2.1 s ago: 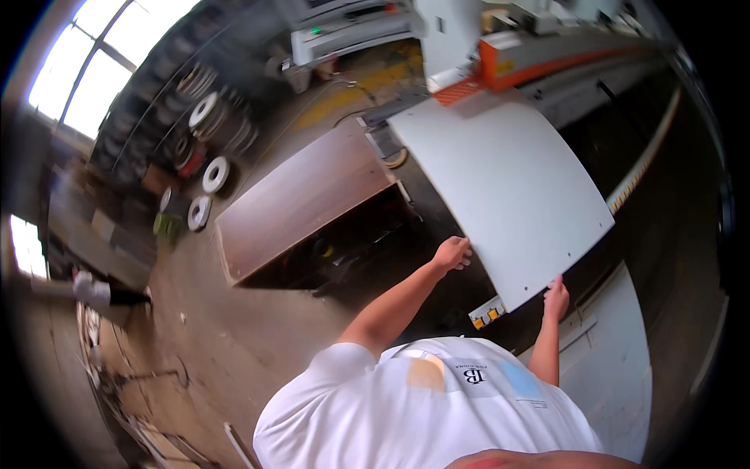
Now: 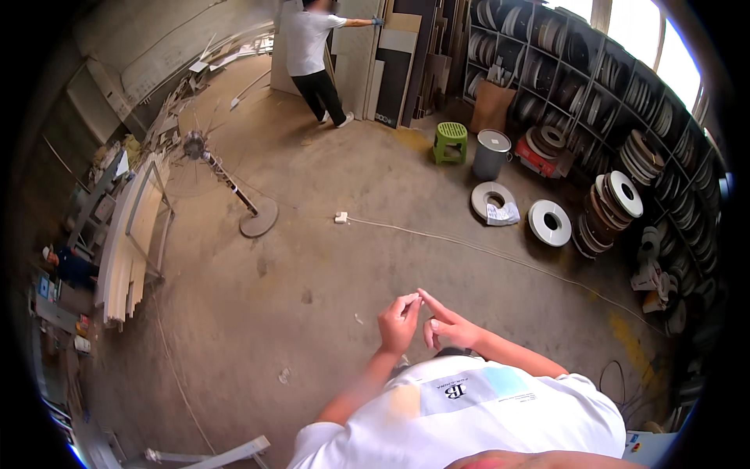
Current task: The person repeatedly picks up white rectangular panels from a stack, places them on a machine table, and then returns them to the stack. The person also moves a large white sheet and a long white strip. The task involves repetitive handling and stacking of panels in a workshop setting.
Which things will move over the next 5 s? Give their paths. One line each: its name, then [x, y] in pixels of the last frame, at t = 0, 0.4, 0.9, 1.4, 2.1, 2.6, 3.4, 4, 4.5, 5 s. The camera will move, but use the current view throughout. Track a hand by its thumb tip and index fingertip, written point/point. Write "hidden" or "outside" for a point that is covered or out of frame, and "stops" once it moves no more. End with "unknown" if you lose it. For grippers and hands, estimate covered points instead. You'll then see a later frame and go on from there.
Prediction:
left hand: [423, 298]/[420, 295] [409, 189]/[407, 189] [374, 118]/[376, 119] [353, 79]/[353, 80] [324, 61]/[325, 61] [337, 53]/[337, 53] [381, 41]/[382, 41] [393, 38]/[395, 38] [381, 65]/[382, 68] [394, 65]/[394, 71]
right hand: [435, 322]/[425, 291] [421, 194]/[411, 181] [383, 114]/[377, 112] [355, 71]/[355, 74] [328, 57]/[326, 54] [330, 49]/[338, 47] [375, 37]/[384, 38] [393, 35]/[398, 31] [403, 4]/outside outside

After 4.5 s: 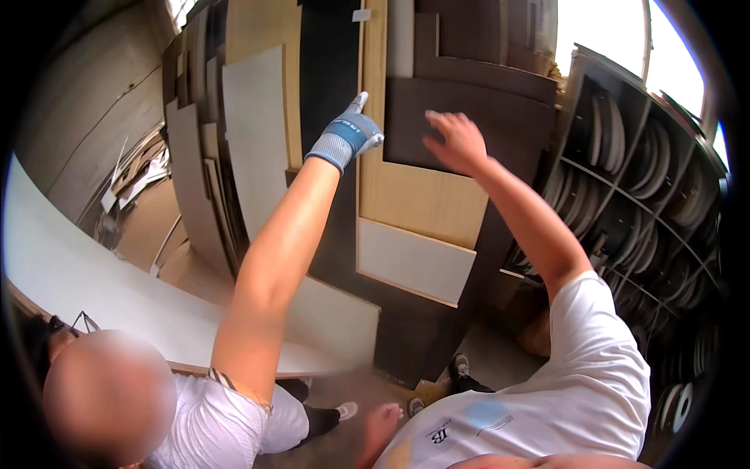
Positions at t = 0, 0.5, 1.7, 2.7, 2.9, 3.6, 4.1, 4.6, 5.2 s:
left hand: [396, 409]/[397, 407] [426, 390]/[423, 390] outside unknown
right hand: [429, 140]/[430, 116] [401, 80]/[403, 64] [376, 454]/[374, 453] [233, 441]/[236, 441] [217, 428]/[221, 427] [224, 391]/[228, 394] [196, 329]/[199, 336] [210, 340]/[213, 343] [209, 313]/[211, 314]

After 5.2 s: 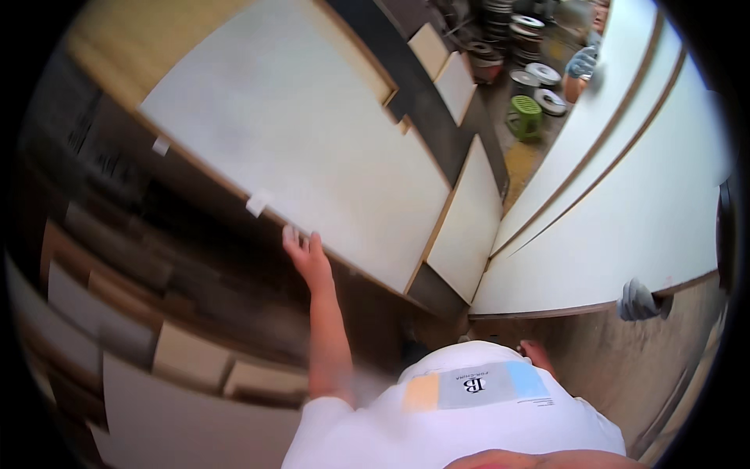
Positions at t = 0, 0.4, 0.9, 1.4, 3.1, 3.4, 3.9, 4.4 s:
large white notched board: [305, 147] [305, 147] [325, 133] [325, 133] [255, 92] [256, 83] [324, 123] [385, 186]
large light woodgrain board with gray back: [146, 41] [146, 41] [146, 41] [146, 41] [146, 41] [146, 41] [146, 41] [222, 157]
left hand: [316, 234]/[292, 226] [314, 233]/[292, 221] [297, 224]/[283, 215] [288, 216]/[285, 211] [286, 245]/[282, 219] [278, 253]/[276, 233] [275, 279]/[277, 252] [217, 195]/[202, 191]
right hand: [523, 341]/[519, 345] [486, 379]/[485, 381] [490, 364]/[488, 365] [489, 376]/[487, 378] [328, 266]/[334, 258] [281, 255]/[296, 241] [276, 256]/[293, 252] [367, 296]/[383, 288]

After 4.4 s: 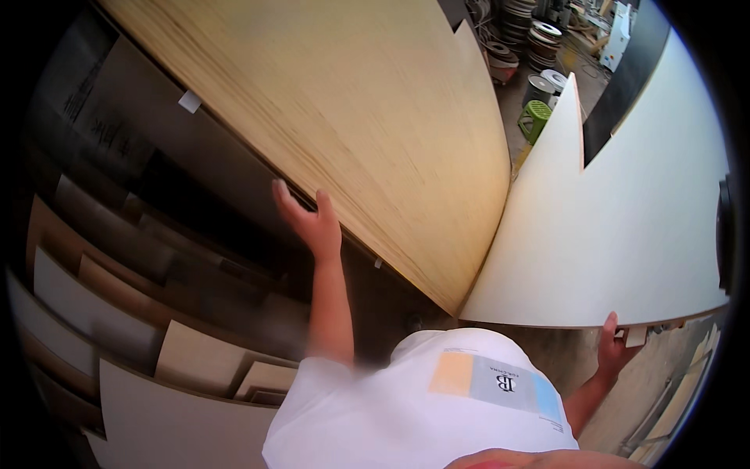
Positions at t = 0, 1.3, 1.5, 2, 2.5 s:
large white notched board: [615, 223] [704, 281] [702, 290] hidden hidden
large light woodgrain board with gray back: [352, 129] [641, 155] [656, 149] [606, 172] [587, 170]
left hand: [323, 192]/[286, 182] [598, 322]/[628, 281] [581, 323]/[619, 287] [329, 176]/[306, 153] [250, 142]/[213, 124]
right hand: [611, 316]/[624, 307] [625, 317]/[661, 320] [630, 307]/[663, 309] [645, 312]/[665, 313] [656, 340]/[664, 337]

